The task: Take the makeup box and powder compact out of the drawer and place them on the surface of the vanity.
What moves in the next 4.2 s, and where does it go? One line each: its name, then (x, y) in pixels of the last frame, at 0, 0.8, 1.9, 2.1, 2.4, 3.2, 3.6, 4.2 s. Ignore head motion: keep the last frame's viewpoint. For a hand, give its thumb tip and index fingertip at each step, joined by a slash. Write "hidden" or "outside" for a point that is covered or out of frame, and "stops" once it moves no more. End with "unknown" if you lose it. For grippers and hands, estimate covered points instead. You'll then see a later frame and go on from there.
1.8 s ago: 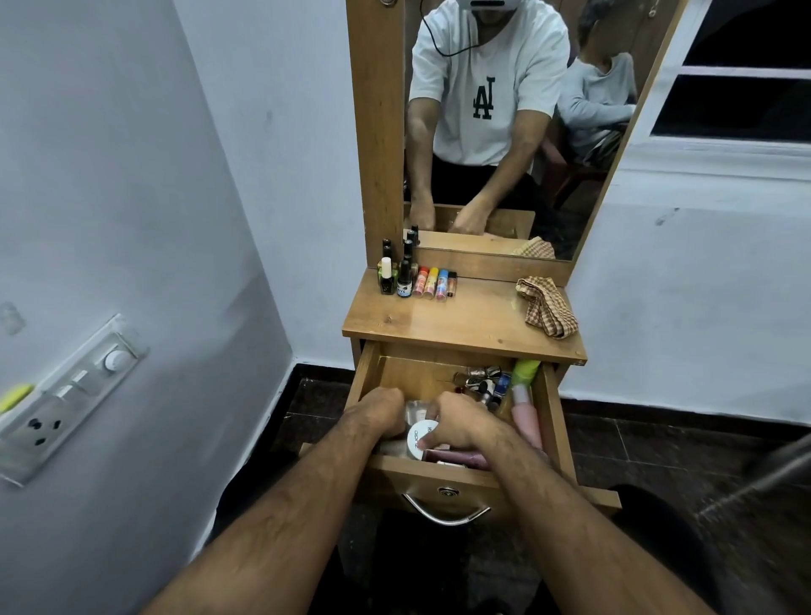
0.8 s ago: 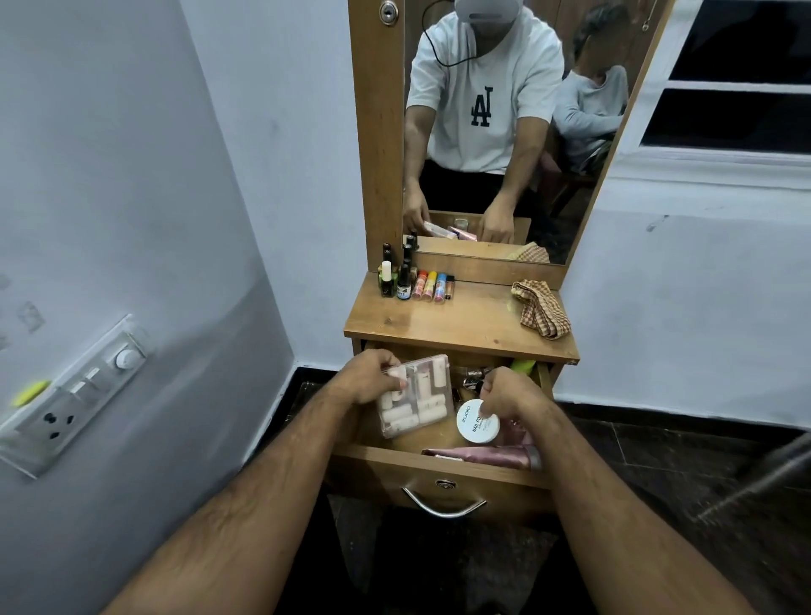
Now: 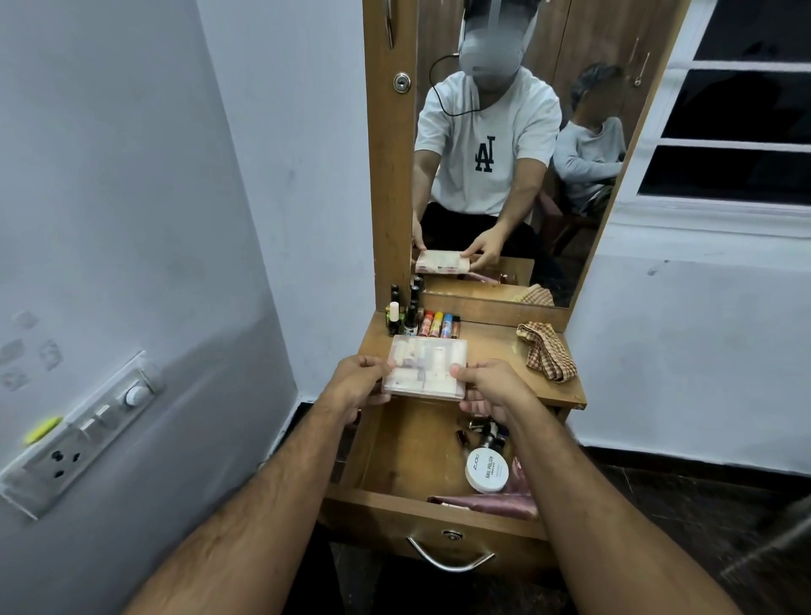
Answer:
clear plastic makeup box: (426, 366) (411, 358) stops
round white compact jar: (487, 469) (487, 469) (487, 469) (487, 469) (487, 469) (487, 471) (469, 435) (413, 347)
left hand: (393, 363)/(389, 366) (388, 359)/(377, 362) (381, 354)/(370, 354) (380, 353)/(370, 355) (404, 358)/(400, 354) (476, 463)/(466, 474) (459, 419)/(458, 423) (401, 347)/(397, 347)
right hand: (448, 373)/(455, 374) (433, 359)/(446, 361) (426, 359)/(442, 360) (428, 357)/(441, 358) (456, 359)/(463, 372) (498, 457)/(498, 455) (478, 430)/(483, 427) (423, 342)/(431, 342)

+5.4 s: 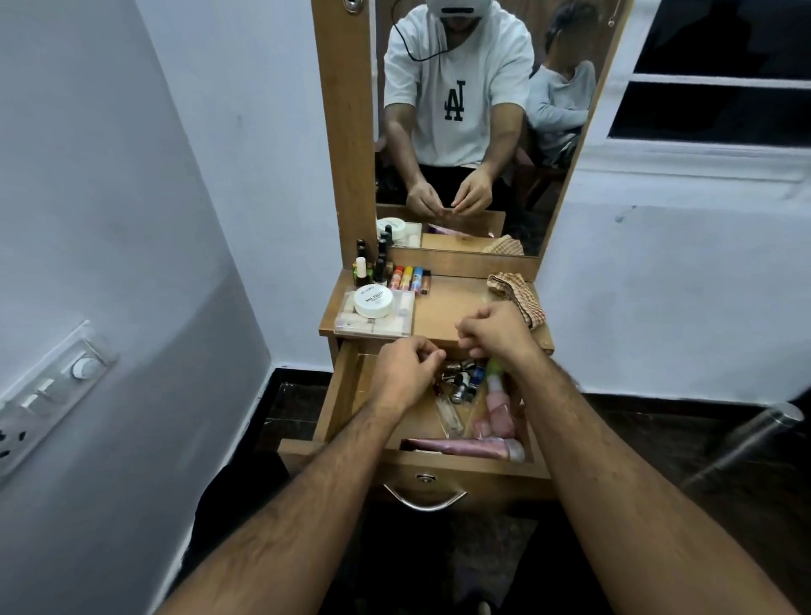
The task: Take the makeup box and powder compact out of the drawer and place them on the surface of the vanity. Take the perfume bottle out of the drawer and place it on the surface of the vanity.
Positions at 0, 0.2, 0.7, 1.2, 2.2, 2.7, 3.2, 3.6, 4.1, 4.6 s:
clear perfume bottle with pink cap: (447, 412) (447, 412) (447, 412) (441, 399) (429, 387) (434, 387) (443, 371) (440, 312) (436, 285) (446, 271)
pink perfume bottle with pink cap: (487, 425) (487, 425) (487, 425) (487, 425) (492, 423) (478, 402) (480, 382) (479, 318) (462, 294) (461, 273)
left hand: (442, 351)/(439, 357) (434, 373)/(432, 379) (423, 395)/(424, 397) (429, 386)/(422, 396) (437, 382)/(429, 374) (437, 393)/(434, 377) (448, 379)/(442, 359) (448, 310)/(431, 295) (443, 278)/(431, 285) (444, 274)/(440, 262)
right hand: (460, 327)/(459, 329) (474, 359)/(472, 363) (459, 388)/(455, 389) (437, 405)/(447, 406) (494, 426)/(501, 414) (470, 419)/(470, 394) (475, 382)/(482, 363) (473, 317)/(494, 297) (459, 285)/(462, 285) (464, 267)/(466, 255)

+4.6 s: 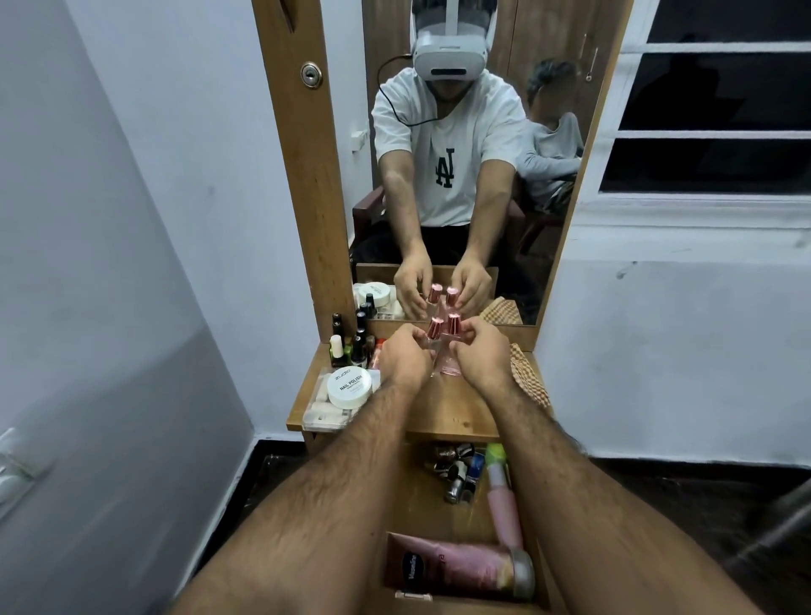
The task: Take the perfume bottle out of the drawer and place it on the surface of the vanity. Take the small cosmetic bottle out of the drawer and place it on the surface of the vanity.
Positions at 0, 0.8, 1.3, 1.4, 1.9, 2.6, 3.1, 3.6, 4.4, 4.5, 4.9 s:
clear perfume bottle with pink cap: (433, 346) (429, 334) (429, 334) (426, 333) stops
pink bottle with white cap: (502, 506) (502, 506) (502, 506) (502, 506) (502, 506) (502, 506) (502, 506) (495, 470) (483, 407) (476, 383) (437, 350)
left hand: (431, 350)/(426, 337) (416, 338)/(417, 325) (423, 335)/(418, 332) (422, 335)/(416, 332) (446, 347)/(443, 345) (427, 512)/(430, 513) (425, 515)/(425, 522) (418, 501)/(421, 490) (412, 487)/(412, 473) (411, 485)/(412, 472) (406, 484)/(407, 468)
right hand: (454, 342)/(456, 329) (453, 335)/(457, 316) (452, 338)/(457, 321) (452, 338)/(456, 320) (463, 342)/(462, 336) (500, 499)/(486, 504) (510, 481)/(506, 485) (476, 507)/(475, 499) (476, 432)/(488, 389) (470, 406)/(481, 370) (440, 366)/(443, 341)

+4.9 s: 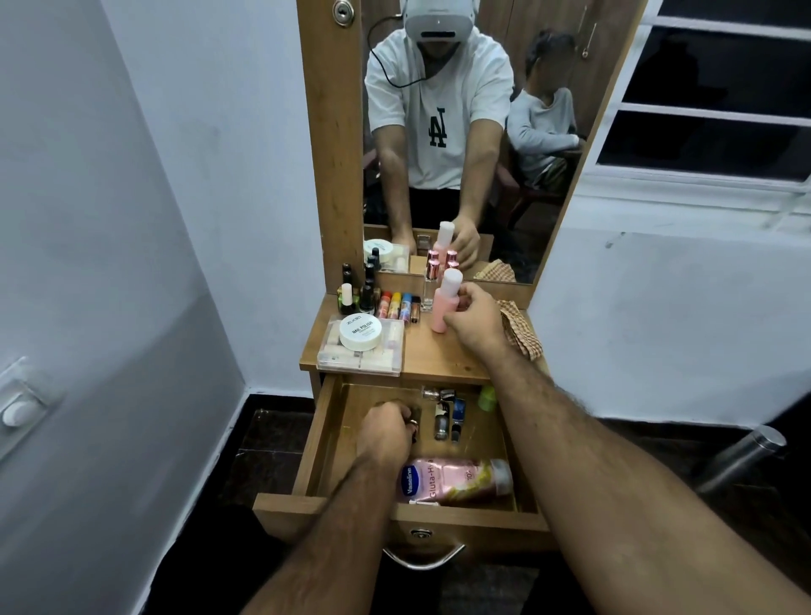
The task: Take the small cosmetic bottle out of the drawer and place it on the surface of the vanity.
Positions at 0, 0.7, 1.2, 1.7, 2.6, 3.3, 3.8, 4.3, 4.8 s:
small amber bottle with black cap: (413, 427) (413, 427) (413, 427) (413, 423) (407, 410) (421, 407) (437, 332) (437, 324) (433, 321)
small clear bottle with black cap: (441, 422) (441, 422) (441, 422) (433, 423) (438, 419) (470, 394) (473, 336) (457, 316) (452, 308)
left hand: (410, 421)/(410, 408) (407, 408)/(397, 399) (400, 413)/(391, 410) (425, 431)/(406, 423) (419, 419)/(415, 407) (436, 415)/(433, 406) (453, 340)/(439, 321) (439, 324)/(436, 311) (435, 325)/(432, 309)
right hand: (446, 315)/(449, 293) (441, 310)/(442, 297) (458, 345)/(458, 348) (436, 415)/(440, 418) (438, 419)/(437, 417) (463, 405)/(467, 393) (469, 343)/(473, 331) (457, 319)/(459, 311) (452, 312)/(456, 308)

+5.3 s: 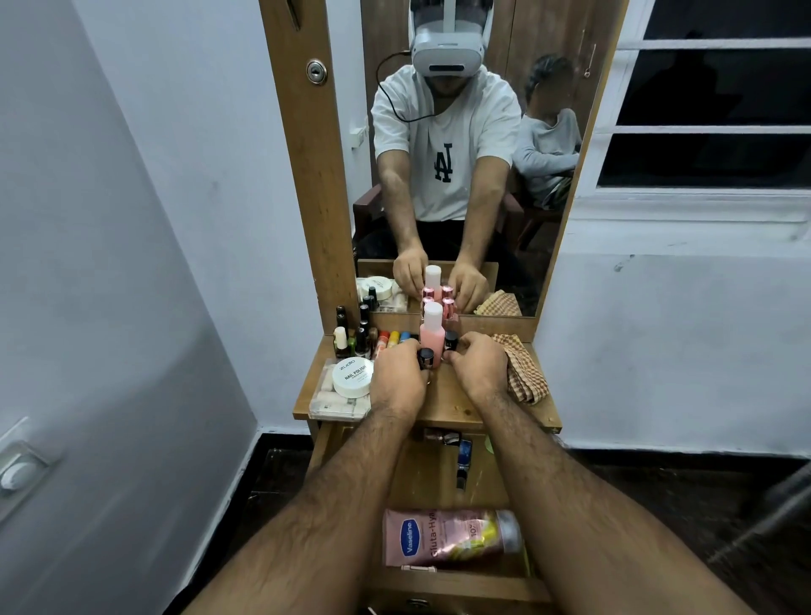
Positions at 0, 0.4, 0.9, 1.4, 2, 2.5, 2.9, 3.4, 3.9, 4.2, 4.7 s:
small glass bottle with dark cap: (441, 436) (441, 436) (441, 436) (441, 436) (441, 436) (441, 436) (441, 436) (441, 436) (441, 436) (447, 439) (455, 456)
left hand: (427, 366)/(423, 346) (427, 365)/(421, 343) (428, 364)/(420, 344) (427, 361)/(422, 349) (429, 362)/(420, 348) (423, 361)/(417, 346) (424, 362)/(416, 347) (439, 427)/(439, 421) (445, 444)/(450, 439) (436, 435)/(437, 421) (448, 475)/(447, 459)
right hand: (450, 349)/(457, 342) (451, 349)/(456, 345) (448, 353)/(456, 342) (450, 356)/(455, 344) (448, 357)/(452, 352) (442, 365)/(448, 362) (445, 366)/(451, 355) (475, 416)/(473, 419) (473, 465)/(472, 462) (466, 468)/(468, 456) (457, 459)/(456, 466)

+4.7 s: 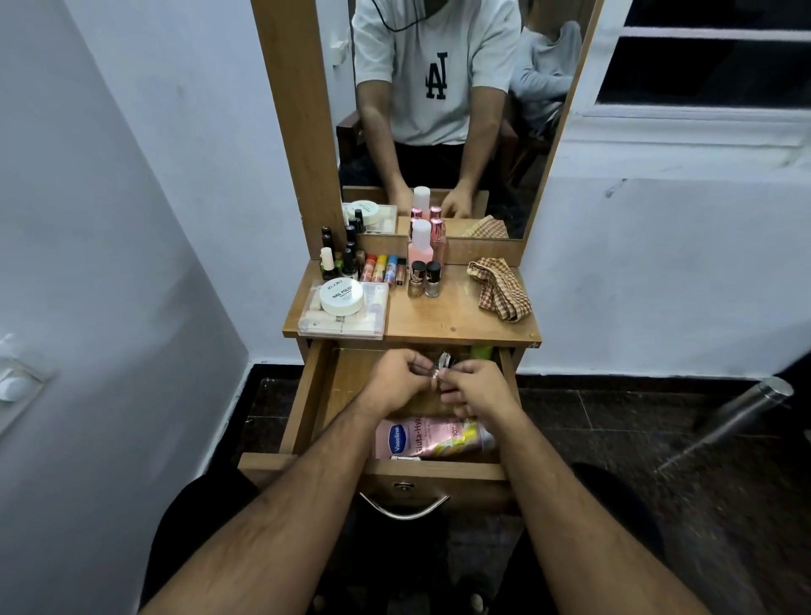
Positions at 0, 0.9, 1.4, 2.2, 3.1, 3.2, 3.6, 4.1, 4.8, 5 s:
small glass bottle with dark cap: (440, 370) (425, 286) (422, 286) stops
small blue spray bottle: (447, 376) (447, 376) (447, 376) (448, 376) (443, 369) (451, 343) (463, 288) (449, 264) stops
left hand: (433, 386)/(432, 373) (411, 296)/(426, 289) (406, 296)/(418, 287) (420, 375)/(426, 374) (435, 357)/(435, 370) (433, 341)/(440, 354) (418, 293)/(429, 302) (404, 268)/(400, 258) (436, 326)/(440, 317) (453, 397)/(454, 383)
right hand: (441, 372)/(440, 378) (424, 298)/(428, 296) (422, 296)/(425, 293) (444, 382)/(450, 385) (448, 368)/(450, 344) (449, 344)/(467, 299) (451, 301)/(459, 299) (447, 273)/(450, 266) (466, 281)/(469, 272) (472, 327)/(471, 331)

